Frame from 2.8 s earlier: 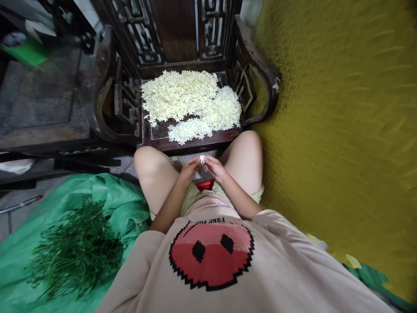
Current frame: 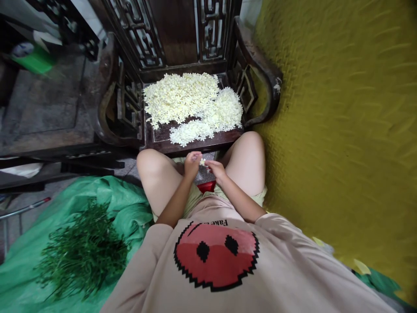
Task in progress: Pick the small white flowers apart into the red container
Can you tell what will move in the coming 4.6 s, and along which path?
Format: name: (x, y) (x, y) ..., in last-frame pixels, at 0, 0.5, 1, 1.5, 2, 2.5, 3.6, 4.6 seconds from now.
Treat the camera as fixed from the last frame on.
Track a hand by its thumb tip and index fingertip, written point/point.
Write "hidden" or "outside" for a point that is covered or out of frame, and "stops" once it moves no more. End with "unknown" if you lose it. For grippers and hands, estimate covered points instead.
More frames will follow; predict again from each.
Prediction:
left hand: (200, 155)/(200, 153) (204, 163)/(203, 160) (205, 162)/(203, 161) (193, 157)/(191, 154) (201, 161)/(199, 158) (204, 162)/(202, 159) (201, 162)/(203, 159) (196, 161)/(198, 158)
right hand: (204, 162)/(204, 162) (205, 160)/(204, 162) (205, 159)/(204, 162) (211, 155)/(211, 158) (206, 158)/(207, 160) (205, 159)/(207, 160) stops

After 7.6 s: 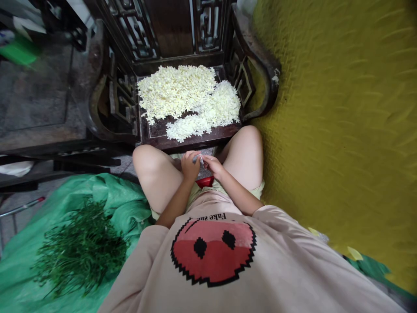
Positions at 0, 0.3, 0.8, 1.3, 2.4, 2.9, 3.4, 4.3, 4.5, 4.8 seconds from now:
left hand: (199, 156)/(201, 153) (200, 155)/(200, 155) (201, 154)/(200, 154) (201, 154)/(201, 154) (197, 157)/(199, 158) (189, 154)/(191, 155) (203, 156)/(203, 156) stops

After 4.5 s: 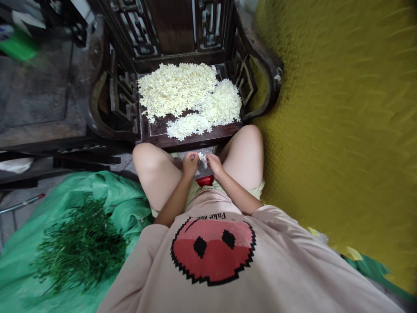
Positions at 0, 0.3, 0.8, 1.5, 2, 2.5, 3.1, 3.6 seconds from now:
left hand: (197, 154)/(198, 155) (200, 155)/(201, 156) (201, 155)/(202, 155) (201, 156)/(202, 157) (201, 154)/(200, 156) (191, 144)/(191, 151) (171, 134)/(169, 134) (203, 158)/(203, 153)

